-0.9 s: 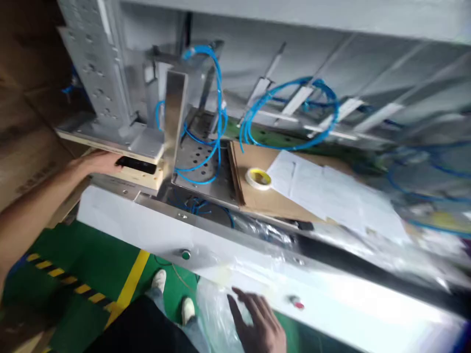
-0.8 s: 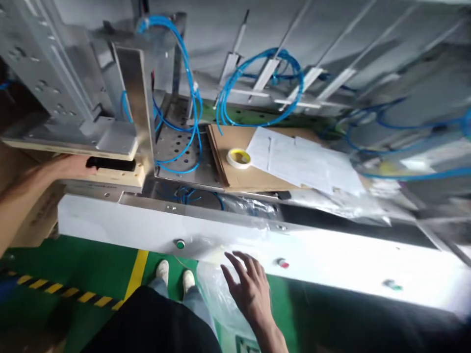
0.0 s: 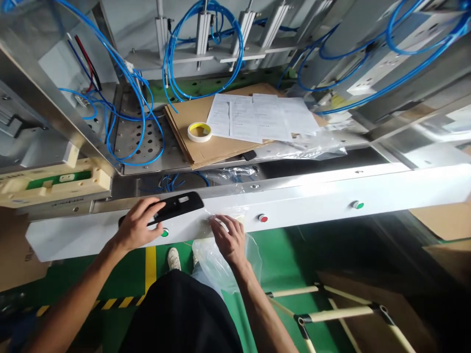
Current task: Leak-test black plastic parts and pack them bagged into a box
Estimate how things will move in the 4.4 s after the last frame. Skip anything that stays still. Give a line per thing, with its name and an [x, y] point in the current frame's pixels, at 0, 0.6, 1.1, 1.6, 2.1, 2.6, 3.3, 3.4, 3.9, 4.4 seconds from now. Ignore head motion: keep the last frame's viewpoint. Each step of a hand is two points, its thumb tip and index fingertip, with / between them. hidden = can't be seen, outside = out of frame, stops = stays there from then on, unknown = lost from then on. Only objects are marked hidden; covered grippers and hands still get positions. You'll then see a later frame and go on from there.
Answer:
long black plastic part: [163, 209] [207, 206] [207, 206] [208, 203] [204, 204] [207, 204] [205, 212] [201, 212] [205, 207] [200, 209]
small clear plastic bag: [219, 209] [223, 213] [219, 209] [213, 206] [208, 204] [212, 204] [209, 212] [203, 212] [207, 207] [203, 208]
left hand: [156, 218]/[165, 204] [203, 210]/[215, 200] [178, 225]/[183, 224] [177, 216]/[177, 217] [181, 213]/[176, 203] [202, 211]/[201, 195] [197, 221]/[200, 207] unknown
right hand: [214, 224]/[210, 219] [217, 228]/[212, 223] [217, 221]/[214, 219] [238, 212]/[228, 205] [229, 202]/[227, 201] [242, 200]/[240, 191] [211, 216]/[205, 210] [206, 217]/[202, 207] [206, 211]/[205, 204] [208, 206]/[207, 197]

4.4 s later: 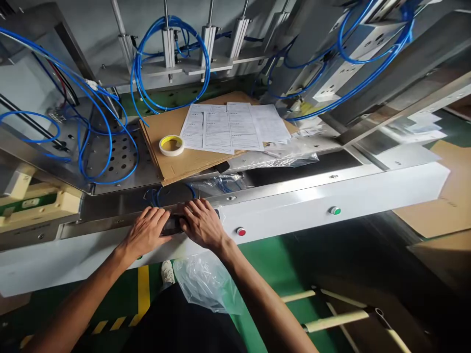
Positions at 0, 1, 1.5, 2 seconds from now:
long black plastic part: [174, 222] [197, 290] outside outside
small clear plastic bag: [176, 221] [202, 284] outside outside
left hand: [171, 232]/[170, 212] [189, 281]/[204, 293] unknown

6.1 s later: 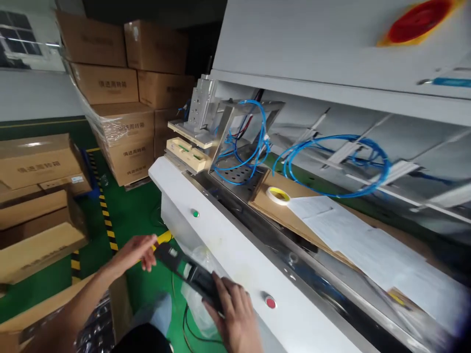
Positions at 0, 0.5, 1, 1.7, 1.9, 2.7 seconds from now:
long black plastic part: [192, 275] [193, 160] [194, 157] [195, 153] [193, 153] [190, 152]
left hand: [146, 226]/[149, 242] [162, 184]/[162, 189] [178, 149]/[180, 147] [184, 151]/[186, 147] [184, 152]/[185, 147] [172, 162]/[175, 155]
right hand: [206, 296]/[211, 271] [197, 170]/[205, 164] unknown

